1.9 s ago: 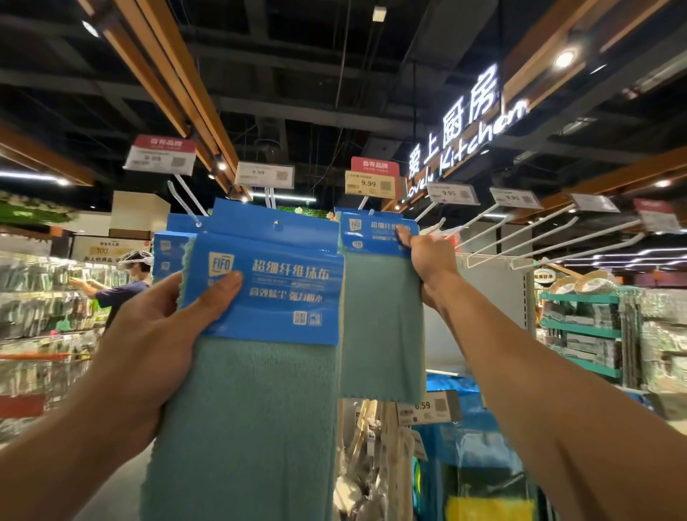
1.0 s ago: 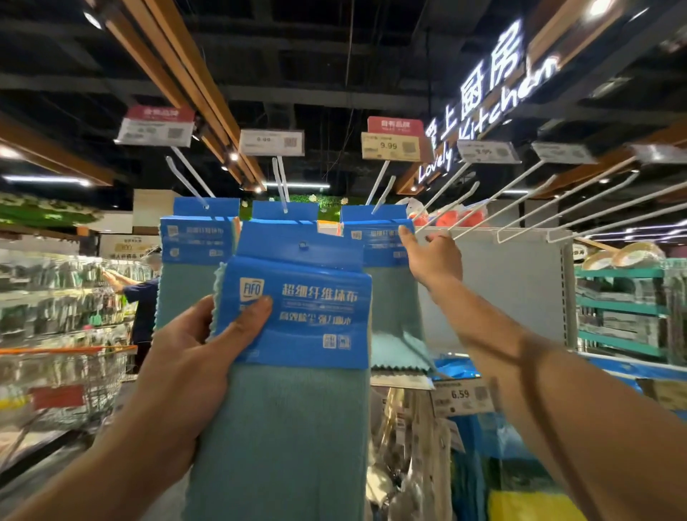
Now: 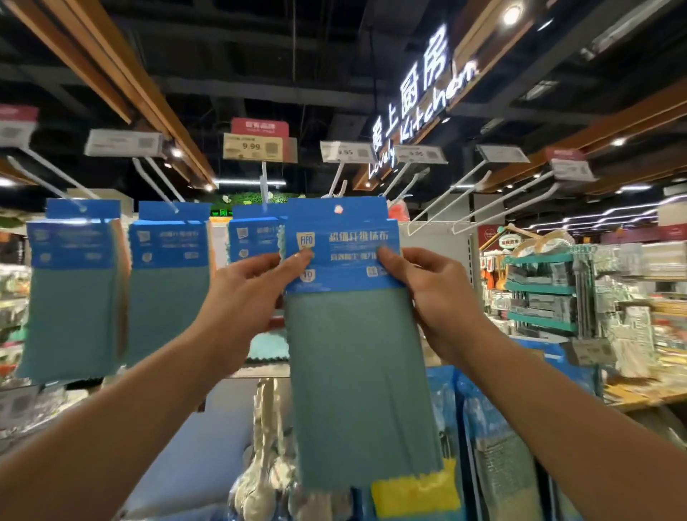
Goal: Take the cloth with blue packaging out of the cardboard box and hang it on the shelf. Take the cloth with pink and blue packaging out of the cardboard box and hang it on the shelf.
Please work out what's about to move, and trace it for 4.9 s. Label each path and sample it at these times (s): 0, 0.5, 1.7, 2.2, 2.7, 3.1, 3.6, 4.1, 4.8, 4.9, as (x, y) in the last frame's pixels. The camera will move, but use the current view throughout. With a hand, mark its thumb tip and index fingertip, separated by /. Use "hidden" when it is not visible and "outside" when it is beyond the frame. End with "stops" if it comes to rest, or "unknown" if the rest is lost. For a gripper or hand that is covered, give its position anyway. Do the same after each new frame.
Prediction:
teal cloth pack with blue header: (356, 342) (341, 284) (341, 280) (333, 288) (333, 288) (333, 288) hidden hidden hidden hidden
left hand: (313, 253)/(314, 262) (315, 203)/(311, 219) (320, 238)/(300, 241) (324, 274)/(308, 263) (387, 374)/(372, 292) outside/(526, 413) outside outside unknown
right hand: (376, 253)/(372, 261) (358, 208)/(367, 220) (349, 237)/(354, 243) (362, 276)/(385, 253) (436, 406)/(458, 337) outside/(672, 472) outside unknown

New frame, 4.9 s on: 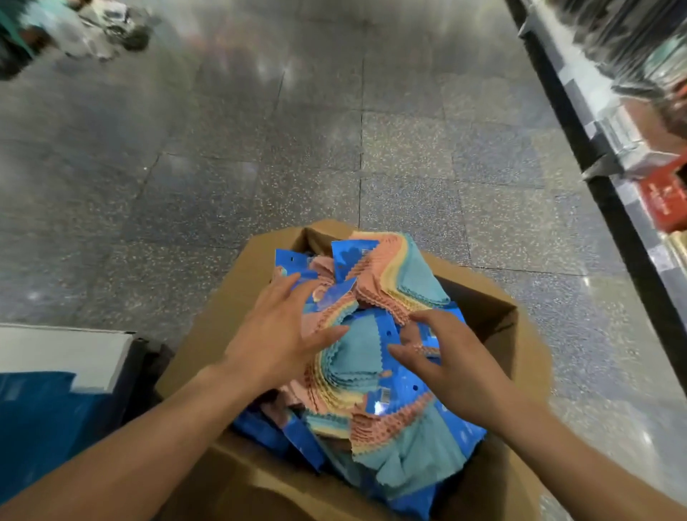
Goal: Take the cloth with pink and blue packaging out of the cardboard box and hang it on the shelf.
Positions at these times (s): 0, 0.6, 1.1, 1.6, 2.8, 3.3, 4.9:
teal cloth pack with blue header: (343, 349) (343, 349) (329, 343) (270, 307) hidden hidden hidden
pink cloth pack with blue header: (384, 328) (384, 328) (384, 328) (345, 347) (592, 504) hidden hidden
left hand: (352, 324)/(319, 274) (363, 318)/(338, 287) (330, 301)/(323, 295) (255, 271)/(256, 260) unknown
right hand: (393, 348)/(405, 312) (401, 345)/(414, 332) (398, 342)/(413, 335) (387, 337)/(395, 347) (541, 224)/(522, 228) unknown

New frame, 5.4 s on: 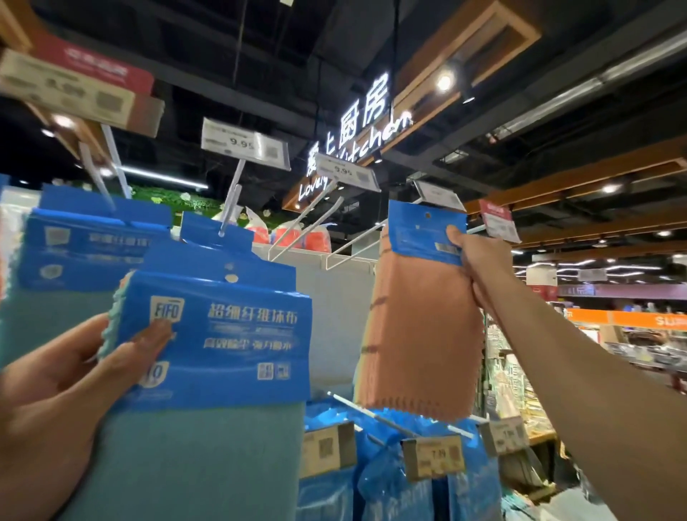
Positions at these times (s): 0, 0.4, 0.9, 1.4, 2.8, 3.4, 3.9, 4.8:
teal cloth pack with blue header: (230, 441) (236, 413) (243, 383) (252, 390) (340, 322) (309, 331) (282, 334) (294, 404)
pink cloth pack with blue header: (422, 312) (430, 320) (385, 320) (379, 318) hidden (355, 304) stops
right hand: (445, 224)/(452, 242) (423, 238)/(429, 246) (385, 254)/(398, 268) (398, 257)/(401, 282) (360, 233)/(362, 248) (316, 257)/(323, 278) (302, 277)/(305, 287) outside

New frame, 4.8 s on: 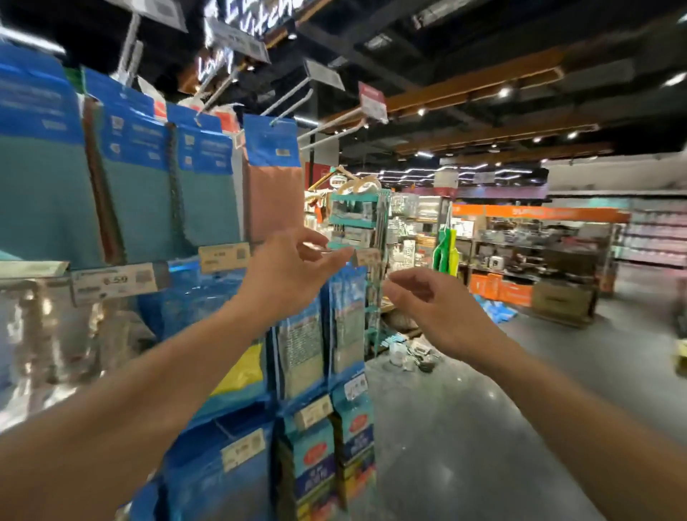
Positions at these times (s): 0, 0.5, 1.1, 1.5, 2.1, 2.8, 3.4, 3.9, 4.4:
left hand: (352, 244)/(329, 242) (549, 402)/(520, 386) outside outside outside outside outside outside outside
right hand: (383, 282)/(385, 276) (604, 447)/(607, 430) outside outside outside outside outside outside outside

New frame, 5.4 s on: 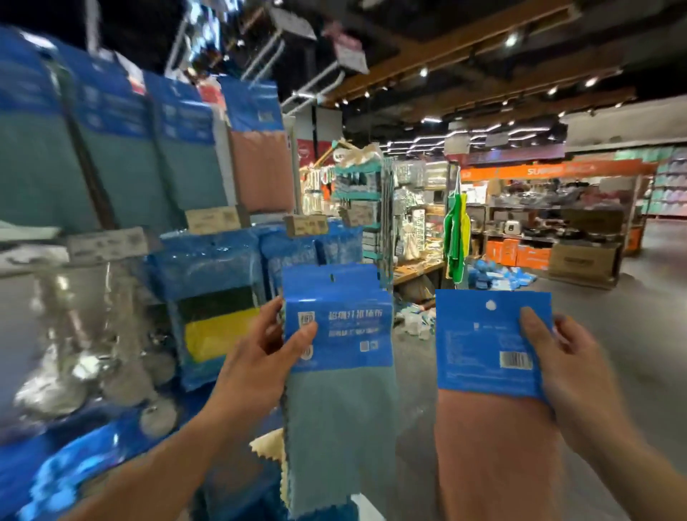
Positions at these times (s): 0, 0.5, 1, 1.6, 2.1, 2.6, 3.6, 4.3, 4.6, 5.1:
teal cloth pack with blue header: (338, 387) (243, 300) (241, 216) (243, 157) (252, 151) (251, 154) (268, 168) (322, 200) (350, 181) (344, 154)
pink cloth pack with blue header: (497, 408) (402, 308) (355, 215) (348, 163) (344, 152) (350, 158) (312, 112) (311, 99) stops
left hand: (310, 327)/(311, 299) (210, 239)/(216, 213) (212, 166)/(216, 149) (218, 96)/(222, 89) (229, 100)/(234, 88) (230, 111)/(237, 99) (260, 122)/(248, 114) (306, 147)/(303, 136) (333, 131)/(330, 138) (330, 105)/(325, 108)
right hand: (521, 308)/(515, 318) (423, 221)/(414, 234) (369, 130)/(367, 147) (359, 86)/(360, 106) (360, 83)/(360, 101) (351, 91)/(358, 107) (326, 115)/(327, 143) (344, 160)/(338, 171) (368, 131)/(364, 142) (361, 110)/(358, 120)

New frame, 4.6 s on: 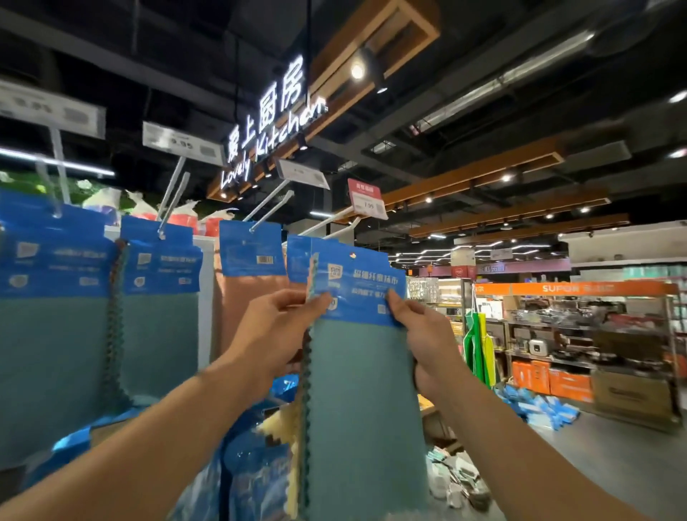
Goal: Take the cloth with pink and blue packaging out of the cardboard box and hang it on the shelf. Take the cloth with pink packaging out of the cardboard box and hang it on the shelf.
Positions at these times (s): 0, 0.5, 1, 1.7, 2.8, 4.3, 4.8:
teal cloth pack with blue header: (360, 376) (351, 309) (359, 307) (337, 313) (321, 327) hidden hidden
left hand: (336, 297)/(332, 304) (335, 250)/(328, 252) (344, 241)/(336, 247) (312, 270)/(296, 274) (373, 440)/(322, 361) unknown
right hand: (384, 292)/(378, 303) (372, 254)/(368, 263) (380, 247)/(374, 255) (339, 262)/(341, 271) (387, 417)/(405, 380) unknown

